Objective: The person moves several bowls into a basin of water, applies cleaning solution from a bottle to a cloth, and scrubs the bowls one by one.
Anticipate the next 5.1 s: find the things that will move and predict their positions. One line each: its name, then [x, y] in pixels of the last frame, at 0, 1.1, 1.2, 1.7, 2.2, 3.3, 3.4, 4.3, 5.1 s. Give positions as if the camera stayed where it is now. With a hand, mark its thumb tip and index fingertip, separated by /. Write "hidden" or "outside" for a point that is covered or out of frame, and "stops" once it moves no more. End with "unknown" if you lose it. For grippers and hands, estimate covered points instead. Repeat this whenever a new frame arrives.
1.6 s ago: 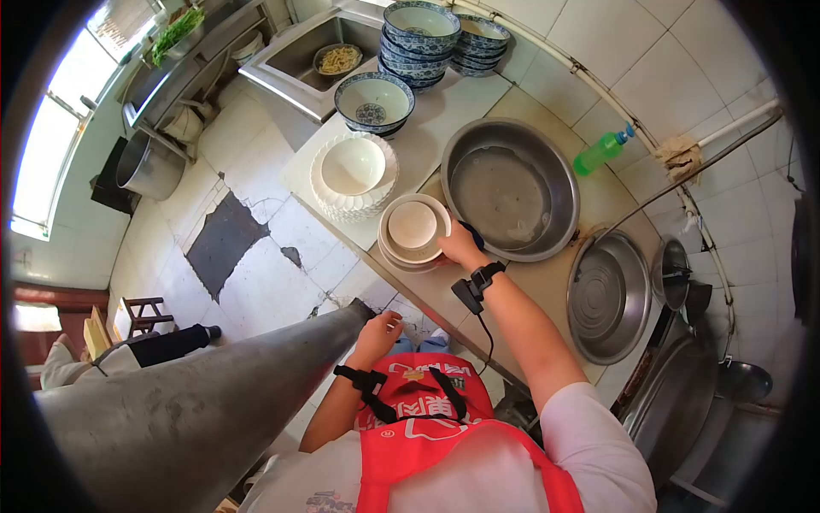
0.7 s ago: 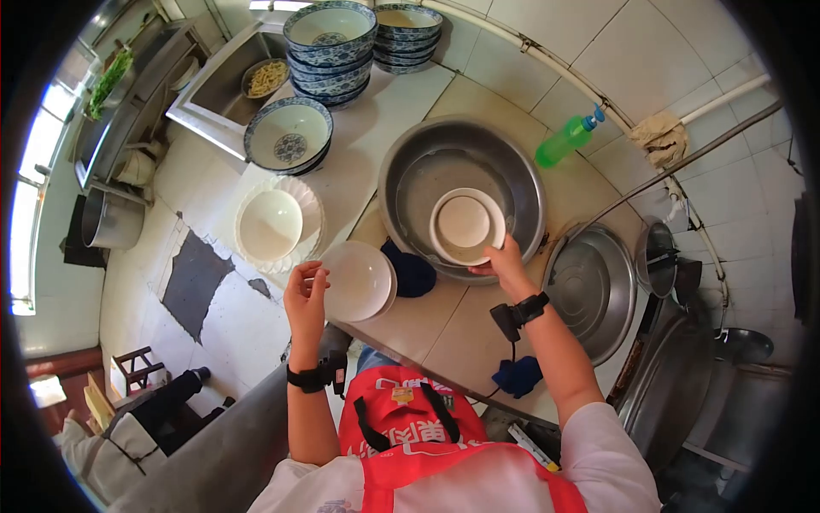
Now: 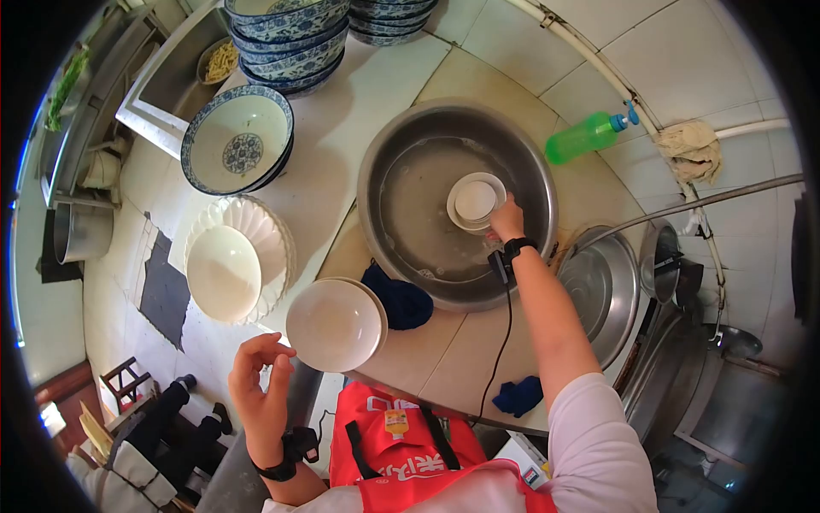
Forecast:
two nested white bowls: [475, 203] [461, 192] stops
wide white bowl: [333, 324] [336, 320] [335, 319] [340, 322] [506, 248] [487, 244] stops
small cream bowl: hidden hidden hidden hidden [342, 322] [338, 322] [338, 324] [428, 257] [426, 239]
left hand: [281, 353]/[275, 334] [308, 337]/[291, 314] [310, 333]/[295, 312] [285, 325]/[302, 307] [317, 325]/[300, 325] [315, 334]/[297, 315] [316, 333]/[298, 315] [320, 328]/[301, 320] [300, 339]/[295, 331]
right hand: [500, 210]/[502, 194] [369, 325]/[379, 289] [367, 324]/[377, 281] [377, 315]/[373, 288] [533, 256]/[531, 252] [368, 319]/[372, 296] [368, 321]/[371, 298] [464, 257]/[462, 240] [445, 249]/[439, 251]

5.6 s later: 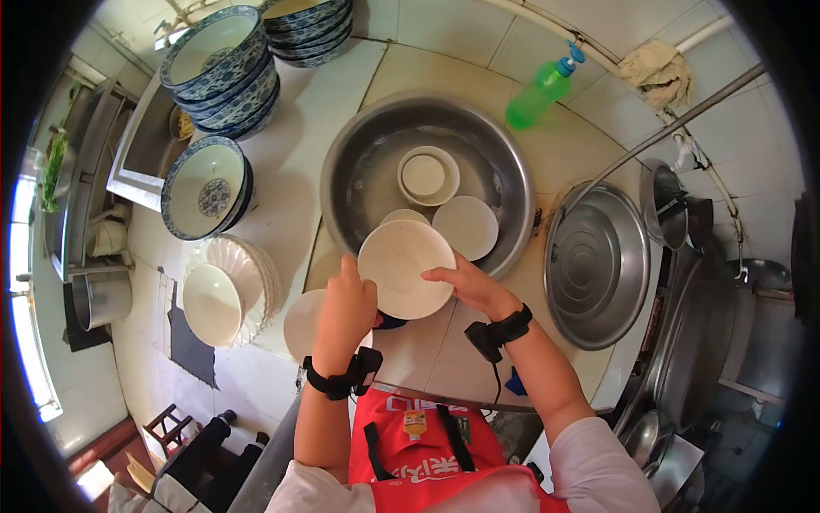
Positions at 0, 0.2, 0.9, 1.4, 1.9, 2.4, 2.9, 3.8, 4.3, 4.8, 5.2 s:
white bowl with pink motif: [406, 269] [443, 249] [473, 166] stops
large white bowl with pink flowers: [305, 323] [305, 323] [305, 323] [322, 334] [352, 327] [361, 186] [365, 170] [378, 169] stops
large dark blue cloth: [389, 321] [389, 321] [389, 321] [389, 321] [389, 321] [389, 321] [389, 321] [389, 321] [389, 321] [389, 321] [385, 305]
small dark blue rag: [515, 382] [515, 382] [515, 382] [515, 382] [515, 382] [515, 382] [515, 382] [539, 372] [616, 385] [596, 383] [590, 383]
left hand: [367, 277]/[361, 273] [401, 282]/[388, 279] [295, 370]/[289, 365] [320, 360]/[308, 352] [330, 360]/[320, 336] [340, 336]/[319, 306] [339, 326]/[324, 292] [405, 323]/[408, 301] [544, 377]/[544, 351] [451, 354]/[436, 335] [382, 320]/[383, 306]
right hand: [427, 262]/[416, 240] [469, 236]/[455, 227] [483, 155]/[489, 139] [423, 218]/[432, 197] [391, 320]/[389, 295] [374, 208]/[359, 204] [372, 182]/[357, 178] [523, 372]/[551, 354] [587, 384]/[597, 342] [587, 382]/[598, 358] [517, 367]/[530, 333]

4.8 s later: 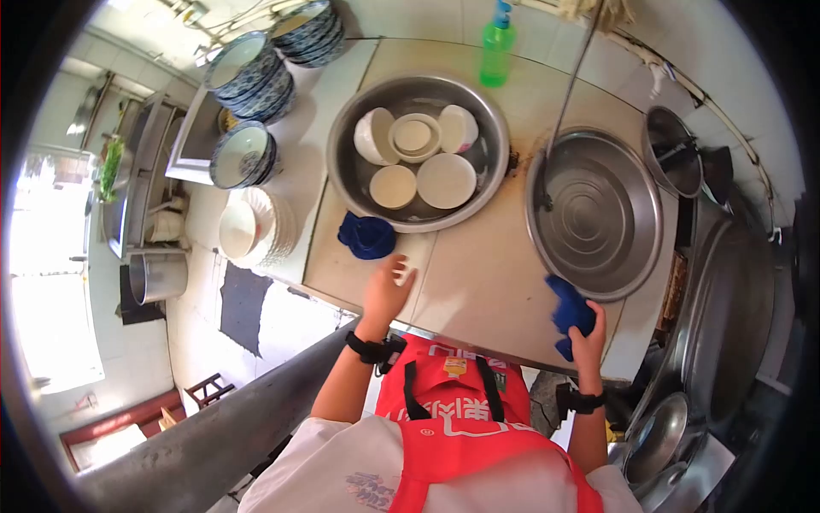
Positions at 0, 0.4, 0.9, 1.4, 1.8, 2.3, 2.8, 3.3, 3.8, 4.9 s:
large dark blue cloth: [366, 236] [369, 234] [366, 218] [394, 182] [416, 177] [378, 177] [332, 239] [332, 212] [384, 243] [393, 258]
green pump bottle: [497, 49] [497, 49] [497, 49] [497, 49] [497, 49] [497, 49] [496, 53] [501, 47] [506, 252] [517, 272]
left hand: [416, 271]/[404, 255] [366, 247]/[365, 233] [321, 192]/[329, 177] [315, 134]/[318, 134] [343, 176]/[367, 171] [367, 188]/[359, 138] [341, 242]/[343, 211] [346, 197]/[342, 169] [412, 246]/[398, 205] [403, 397]/[401, 391]
right hand: [575, 326]/[588, 300] [481, 289]/[491, 254] [390, 197]/[384, 168] [464, 167]/[468, 143] [504, 104]/[494, 85] [469, 126]/[463, 119] [493, 11]/[507, 3] [509, 5]/outside [519, 234]/[521, 224] [453, 379]/[454, 375]

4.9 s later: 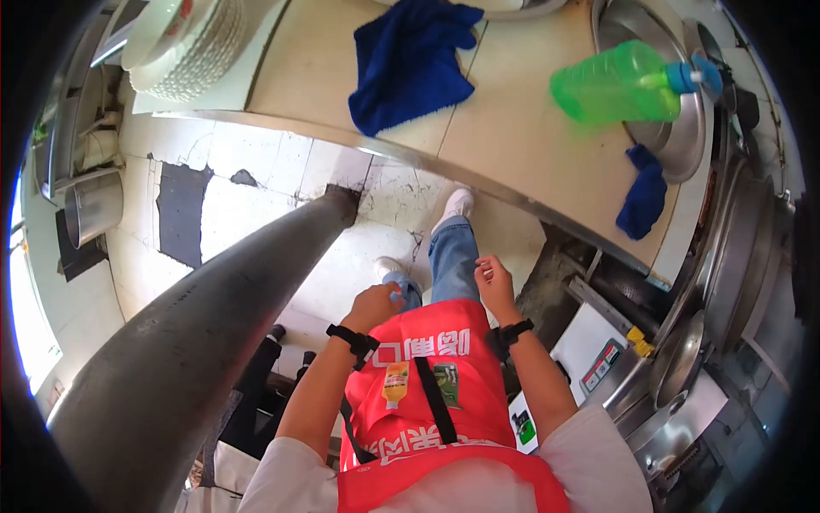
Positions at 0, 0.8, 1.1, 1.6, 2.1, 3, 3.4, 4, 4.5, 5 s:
large dark blue cloth: [410, 62] [410, 62] [410, 62] [420, 63] [503, 32] [565, 1] [543, 2] [602, 27] [621, 24] [619, 29]
green pump bottle: [620, 85] [620, 85] [620, 85] [620, 85] [620, 85] [620, 85] [620, 85] [636, 96] [661, 94] [642, 103]
left hand: [402, 298]/[396, 291] [378, 295]/[368, 287] [419, 167]/[409, 151] [389, 24]/[379, 10] outside outside [627, 8]/outside [688, 58]/[677, 35] [696, 45]/[697, 23] [698, 54]/[695, 24]
right hand: [476, 268]/[477, 262] [514, 267]/[518, 264] [569, 260]/[563, 252] [496, 94]/[494, 94] [553, 20]/[504, 25] outside unknown

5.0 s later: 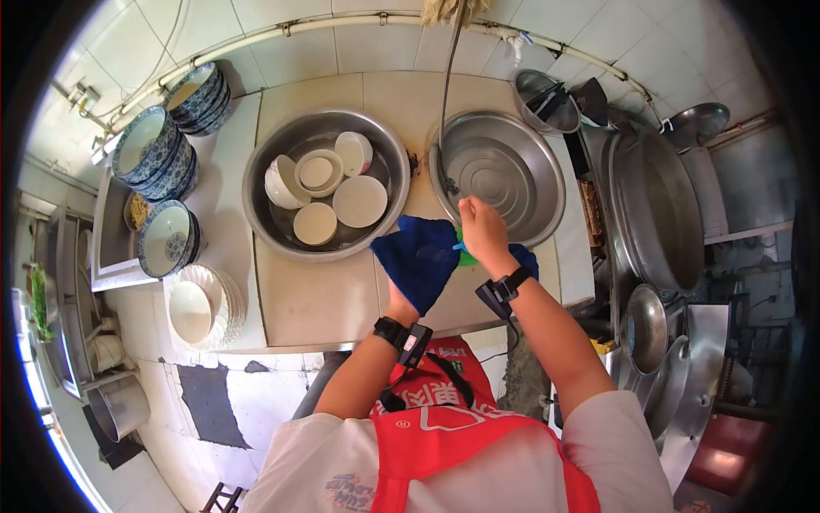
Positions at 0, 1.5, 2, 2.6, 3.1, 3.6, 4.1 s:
large dark blue cloth: [418, 259] [314, 310] [278, 289] [304, 261] [345, 266] [381, 261] [386, 286]
green pump bottle: [466, 250] [446, 196] [400, 84] [404, 73] stops
left hand: [453, 251]/[447, 232] [287, 288]/[301, 267] [254, 266]/[266, 246] [304, 255]/[307, 238] [313, 274]/[328, 249] [334, 290]/[348, 261] [355, 278]/[382, 272]
right hand: [464, 198]/[467, 204] [463, 139]/[475, 136] [398, 46]/[408, 45] [377, 204]/[373, 198] [375, 264]/[361, 253] [371, 245]/[354, 222] [369, 298]/[365, 274]

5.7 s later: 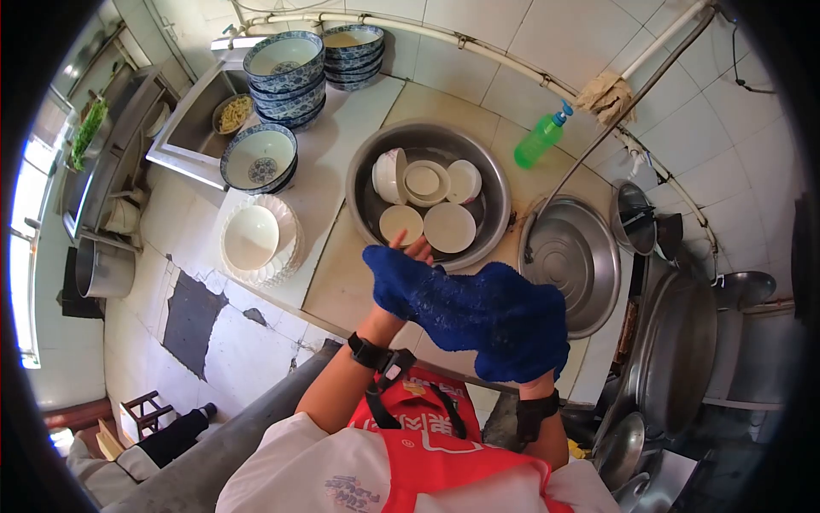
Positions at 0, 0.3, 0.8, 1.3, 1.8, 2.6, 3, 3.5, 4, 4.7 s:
large dark blue cloth: [471, 310] [481, 311] [479, 318] [462, 343] [488, 341] [463, 265] [427, 227] [481, 241] [526, 243] [490, 212]
left hand: [397, 243]/[409, 232] [418, 273]/[434, 267] [484, 366]/[499, 321] [472, 322]/[480, 314] [501, 341]/[497, 311] [457, 287]/[467, 274] [333, 217]/[387, 216] [395, 203]/[395, 213] [385, 212]/[384, 213] [387, 218]/[387, 204]
right hand: [560, 310]/[533, 289] [567, 316]/[546, 295] [503, 333]/[480, 314] [458, 332]/[460, 310] [481, 342]/[473, 322] [451, 264]/[446, 242] [494, 228]/[471, 214] [543, 249]/[522, 229] [569, 255]/[552, 233] [542, 217]/[520, 196]

